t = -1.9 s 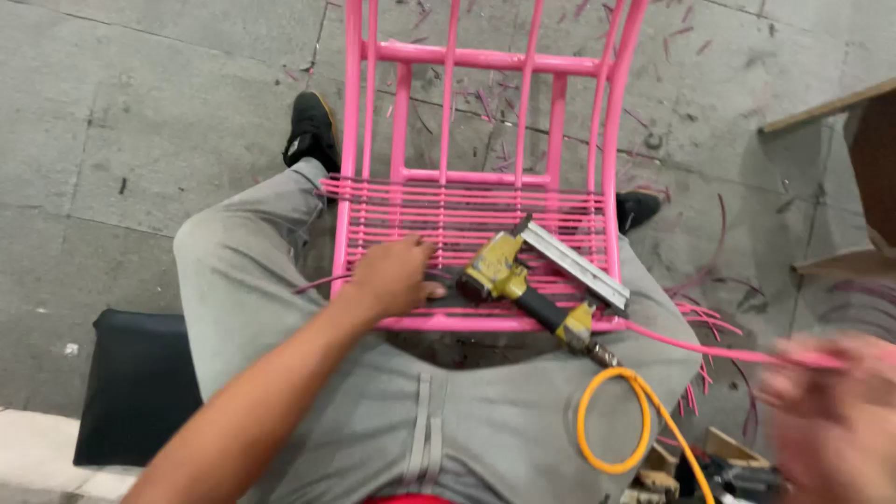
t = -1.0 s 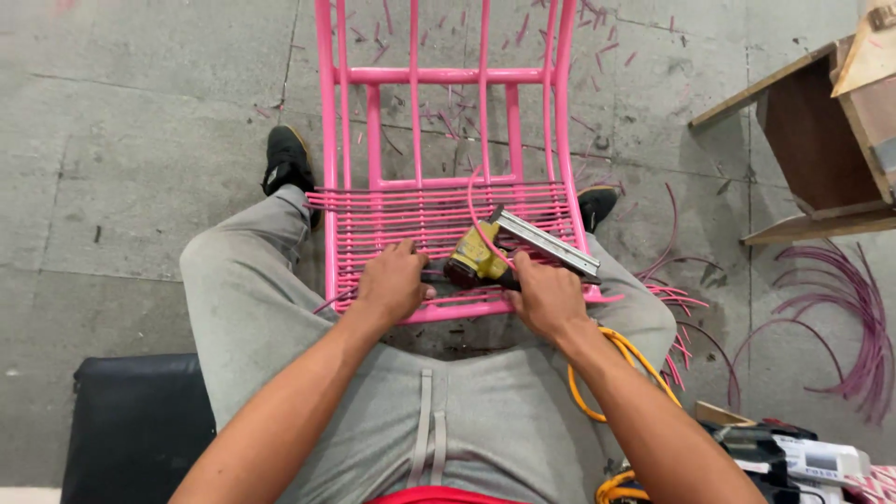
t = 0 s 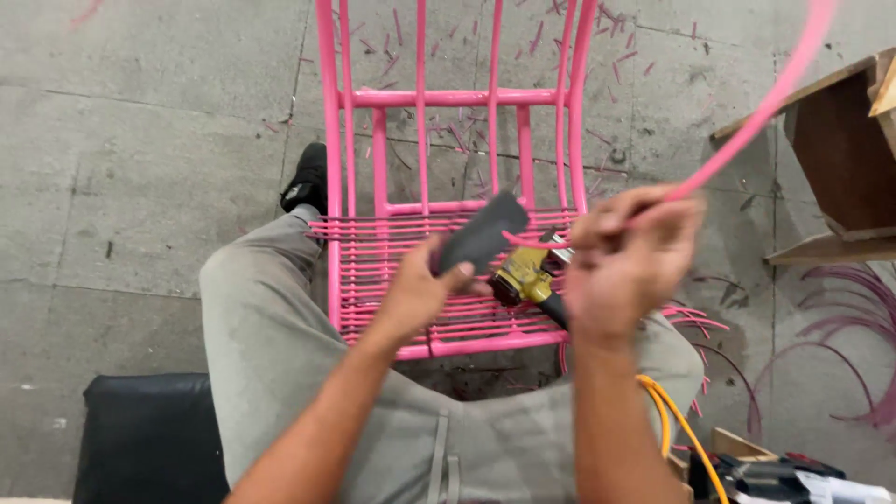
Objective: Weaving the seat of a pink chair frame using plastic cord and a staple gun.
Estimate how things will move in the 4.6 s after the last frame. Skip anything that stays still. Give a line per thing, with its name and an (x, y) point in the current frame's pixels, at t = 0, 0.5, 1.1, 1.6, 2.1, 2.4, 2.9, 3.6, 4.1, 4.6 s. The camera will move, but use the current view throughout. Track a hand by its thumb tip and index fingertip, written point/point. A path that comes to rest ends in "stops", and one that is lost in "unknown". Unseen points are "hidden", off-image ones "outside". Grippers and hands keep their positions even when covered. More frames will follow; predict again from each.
pink plastic cord: (742, 137) (600, 281) (599, 282) (595, 346) (590, 356) (617, 340) (609, 332) (634, 342) (642, 362) (669, 346)
short dark purple cord piece: (432, 272) (431, 246) (425, 250) (436, 254) (432, 257) (436, 254) (441, 256) (454, 262) (464, 267) (479, 271)
dark gray sanding block: (480, 235) (465, 247) (463, 242) (468, 244) (474, 251) (471, 256) (472, 254) (481, 263) (498, 266) (518, 265)
left hand: (468, 265)/(468, 246) (460, 273)/(464, 257) (457, 271)/(463, 254) (459, 277)/(466, 254) (464, 280)/(473, 248) (466, 280)/(477, 255) (470, 282)/(478, 260) (478, 292)/(486, 271) (494, 293)/(502, 262) (514, 291)/(517, 262)
right hand: (687, 208)/(642, 212) (491, 262)/(495, 254) (479, 252)/(487, 243) (477, 258)/(480, 255) (482, 266)/(483, 262) (488, 255)/(493, 252) (491, 258)/(492, 256) (502, 261)/(504, 262) (512, 273)/(516, 269) (540, 270)/(545, 263)

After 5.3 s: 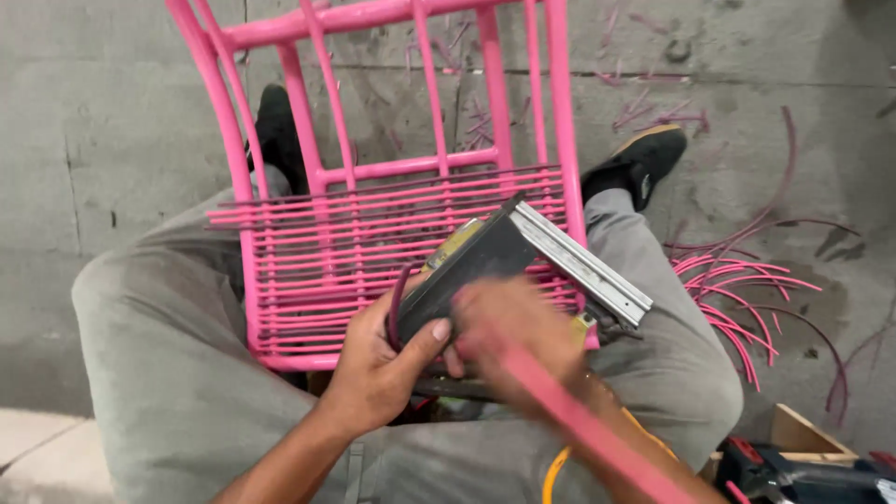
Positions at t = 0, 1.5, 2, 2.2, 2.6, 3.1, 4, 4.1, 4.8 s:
pink plastic cord: (602, 441) outside outside outside outside outside outside (564, 479) (564, 335)
short dark purple cord piece: (396, 301) (176, 503) (185, 471) (196, 476) (211, 445) (205, 497) (269, 393) (298, 343) (251, 268)
dark gray sanding block: (469, 273) (139, 465) (153, 448) (163, 452) (200, 433) (175, 449) (275, 378) (313, 337) (306, 346)
left hand: (445, 322)/(451, 281) outside/(190, 418) outside/(190, 404) outside/(203, 402) (224, 497)/(239, 392) outside/(204, 403) (281, 436)/(296, 353) (308, 371)/(319, 318) (287, 320)/(248, 266)
right hand: (476, 299)/(478, 292) (304, 442)/(315, 434) (238, 456)/(221, 475) (243, 425)/(234, 445) (296, 412)/(288, 444) (278, 458)/(263, 463) (381, 353)/(381, 362) (422, 361)/(434, 341) (439, 403)/(431, 380)

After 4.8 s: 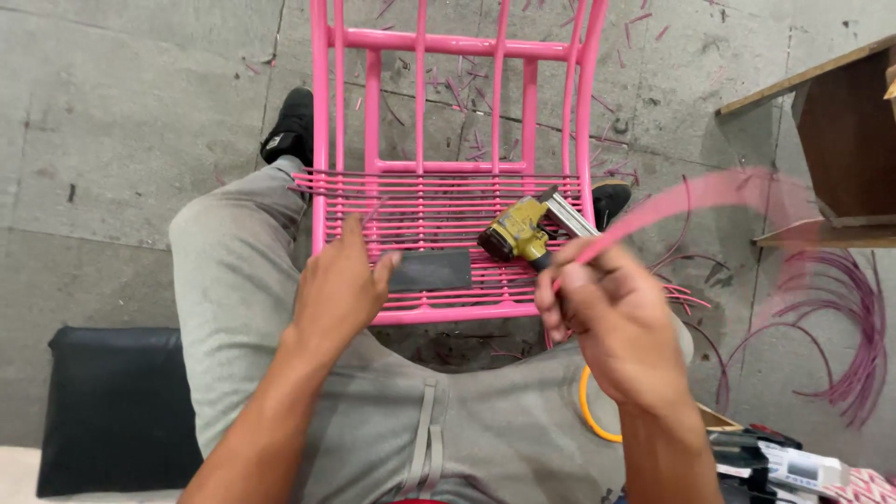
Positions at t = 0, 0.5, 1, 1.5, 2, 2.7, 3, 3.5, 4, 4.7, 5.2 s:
pink plastic cord: (679, 199) (226, 422) (230, 427) (228, 427) (175, 380) (186, 397) (195, 399) (311, 333) (412, 234) (435, 140) (452, 151)
short dark purple cord piece: (370, 214) (485, 304) (475, 300) (466, 297) (458, 292) (501, 287) (540, 343) hidden hidden hidden hidden
left hand: (396, 257)/(361, 215) (460, 324)/(492, 306) (448, 316)/(479, 301) (447, 318)/(471, 307) (467, 317)/(461, 318) (457, 304)/(460, 302) (462, 249)/(458, 242) (553, 228)/(558, 217) (576, 166)/(564, 165) (564, 164)/(555, 163) (563, 164)/(555, 160)
right hand: (586, 262)/(574, 254) (527, 308)/(520, 298) (557, 282)/(536, 287) (558, 277)/(539, 291) (537, 282)/(523, 294) (572, 264)/(581, 248) (648, 296)/(667, 243) (573, 224)/(581, 205) (647, 192)/(655, 178) (599, 183)/(595, 178) (613, 173)/(613, 168)

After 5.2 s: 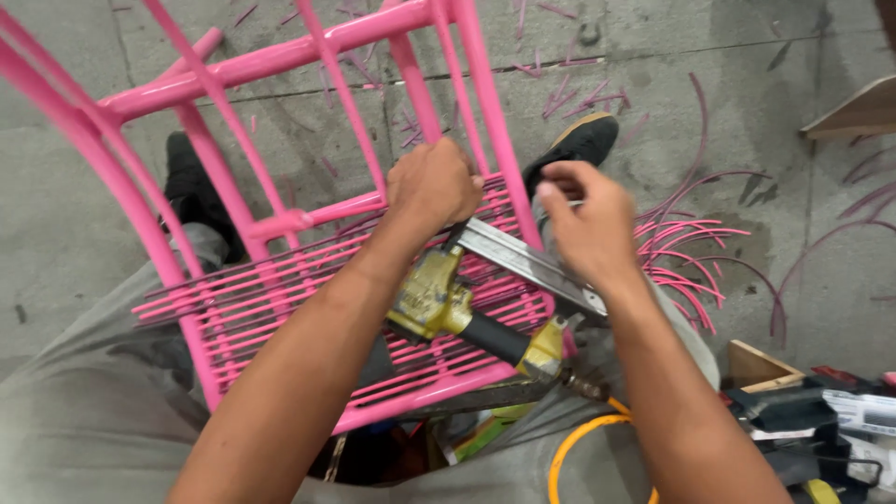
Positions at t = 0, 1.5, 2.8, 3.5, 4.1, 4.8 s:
pink plastic cord: (315, 217) outside outside outside outside outside
dark gray sanding block: (375, 364) (479, 409) outside (411, 473) outside (444, 500)
pink chair frame: (347, 207) (308, 273) stops
left hand: (476, 183)/(468, 175) outside outside outside outside outside
right hand: (543, 188)/(545, 176) outside outside outside outside outside

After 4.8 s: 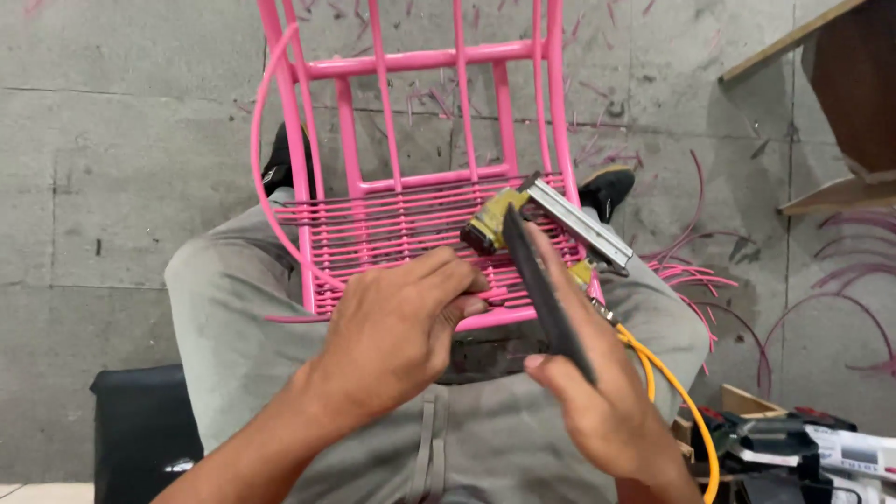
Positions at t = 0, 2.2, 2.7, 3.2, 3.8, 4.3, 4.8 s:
pink plastic cord: (262, 196) (326, 240) (258, 316) (246, 249) (234, 276) (305, 264) (302, 268)
short dark purple cord piece: (298, 319) hidden hidden hidden hidden hidden (463, 244)
wooden work stool: (847, 101) (847, 101) (847, 101) (778, 100) (722, 100) (677, 89) (691, 98)
left hand: (476, 308)/(473, 294) (452, 267)/(457, 248) (288, 322)/(309, 331) (372, 330)/(390, 320) (424, 289)/(435, 267) (454, 223)/(461, 219) (448, 245)/(454, 236)
right hand: (536, 370)/(541, 245) (842, 341)/(870, 343) unknown

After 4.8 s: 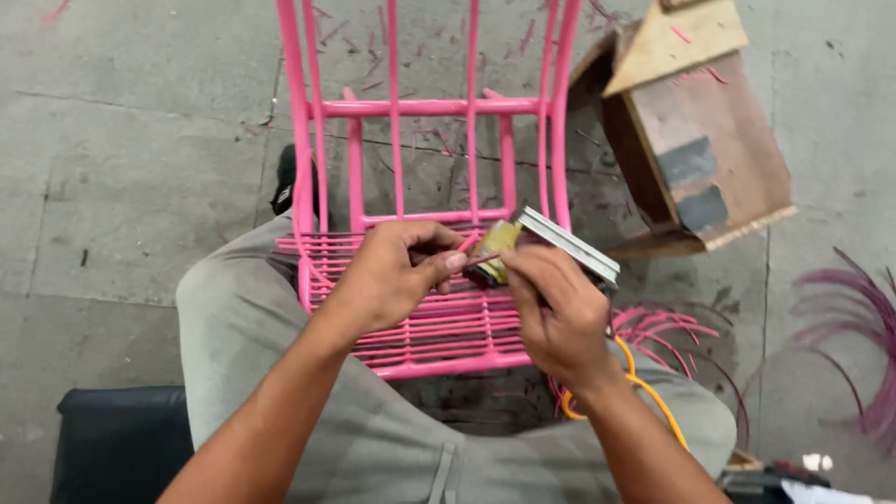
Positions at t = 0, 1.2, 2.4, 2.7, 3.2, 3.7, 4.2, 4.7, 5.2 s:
pink plastic cord: (319, 273) (514, 303) (763, 123) (695, 129) (707, 123) (688, 147) (798, 155) (793, 149) (777, 146)
short dark purple cord piece: (479, 260) (483, 290) hidden hidden hidden hidden hidden hidden hidden
left hand: (463, 260)/(469, 252) (480, 302)/(475, 298) (374, 274)/(378, 269) (374, 276)/(375, 270) (363, 276)/(366, 270) (362, 276)/(364, 269) (367, 280)/(367, 274) (367, 279)/(368, 271) (359, 277)/(364, 270)
right hand: (509, 269)/(510, 252) (551, 305)/(553, 289) (702, 217)/(711, 212) (703, 219)/(711, 216) (711, 220)/(720, 216) (719, 219)/(727, 215) (715, 218)/(719, 213) (707, 215)/(718, 214) (702, 213)/(711, 211)

